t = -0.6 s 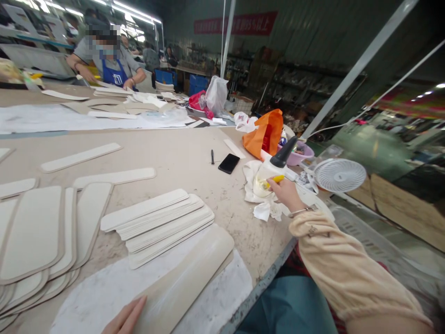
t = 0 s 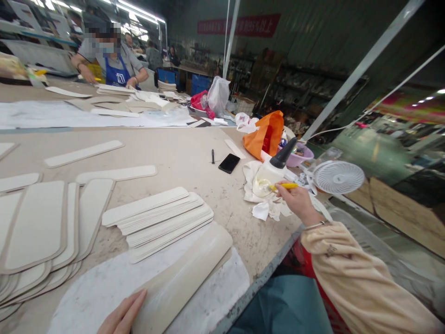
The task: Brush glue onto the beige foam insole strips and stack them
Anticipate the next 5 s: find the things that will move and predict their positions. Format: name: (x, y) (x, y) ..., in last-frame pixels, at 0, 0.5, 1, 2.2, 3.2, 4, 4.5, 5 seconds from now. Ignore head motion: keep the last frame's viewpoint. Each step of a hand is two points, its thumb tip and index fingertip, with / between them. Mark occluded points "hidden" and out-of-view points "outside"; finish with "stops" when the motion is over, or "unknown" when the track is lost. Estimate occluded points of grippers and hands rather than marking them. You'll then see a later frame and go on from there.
yellow-handled glue brush: (282, 186) (288, 182) (290, 211) (233, 253) (210, 256) (254, 226) (266, 226) (279, 220)
right hand: (276, 186)/(274, 187) (282, 180)/(281, 181) (299, 208)/(301, 224) (230, 249)/(234, 272) (205, 252)/(209, 280) (252, 223)/(249, 237) (270, 221)/(265, 227) (285, 217)/(283, 219)

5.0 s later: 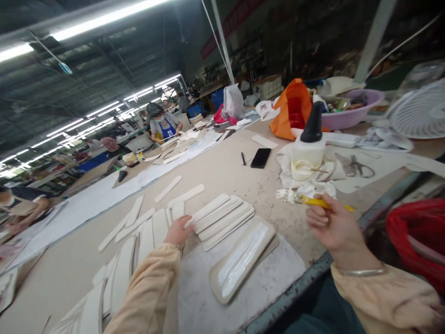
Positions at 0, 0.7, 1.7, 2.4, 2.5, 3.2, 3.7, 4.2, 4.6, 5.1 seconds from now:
yellow-handled glue brush: (313, 200) (337, 206) (315, 197) (281, 219) (277, 220) (278, 219) (270, 221) stops
off-white insole insert strip: (209, 209) (206, 210) hidden (243, 260) (240, 258) (244, 252) (241, 255) stops
right hand: (320, 195)/(318, 198) (342, 191)/(339, 205) (332, 195)/(321, 196) (266, 227)/(275, 218) (265, 227)/(275, 218) (261, 229)/(274, 219) (256, 230)/(266, 220) (256, 230)/(266, 220) (256, 231)/(266, 222) (257, 233)/(266, 223)

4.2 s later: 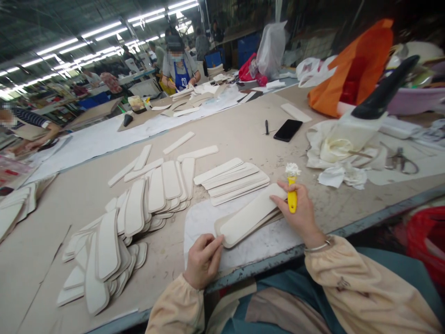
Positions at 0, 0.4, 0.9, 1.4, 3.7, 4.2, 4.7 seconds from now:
yellow-handled glue brush: (292, 191) (292, 192) (292, 193) (298, 192) (287, 193) (287, 193) (310, 190)
beige foam insole strip: (247, 218) (247, 218) (247, 218) (247, 218) (247, 218) (247, 218) (253, 210)
off-white insole insert strip: (250, 214) (251, 215) (250, 216) (249, 217) (248, 218) (254, 214) (264, 210)
left hand: (218, 248)/(224, 237) (220, 249)/(227, 238) (220, 248)/(227, 238) (220, 247)/(226, 237) (223, 231)/(221, 219) (246, 215)/(244, 210) (257, 215)/(247, 215)
right hand: (272, 197)/(286, 190) (272, 198)/(286, 192) (273, 200)/(285, 193) (283, 195)/(291, 191) (278, 198)/(281, 193) (278, 198)/(281, 192) (294, 195)/(305, 191)

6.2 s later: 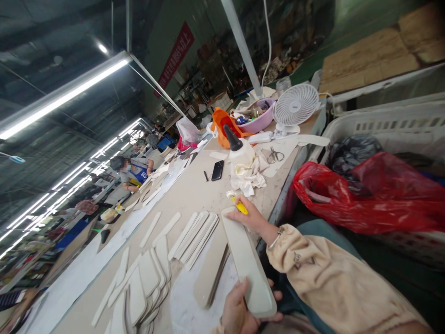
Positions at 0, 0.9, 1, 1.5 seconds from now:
left hand: (245, 277)/(264, 278) (256, 286)/(257, 277) stops

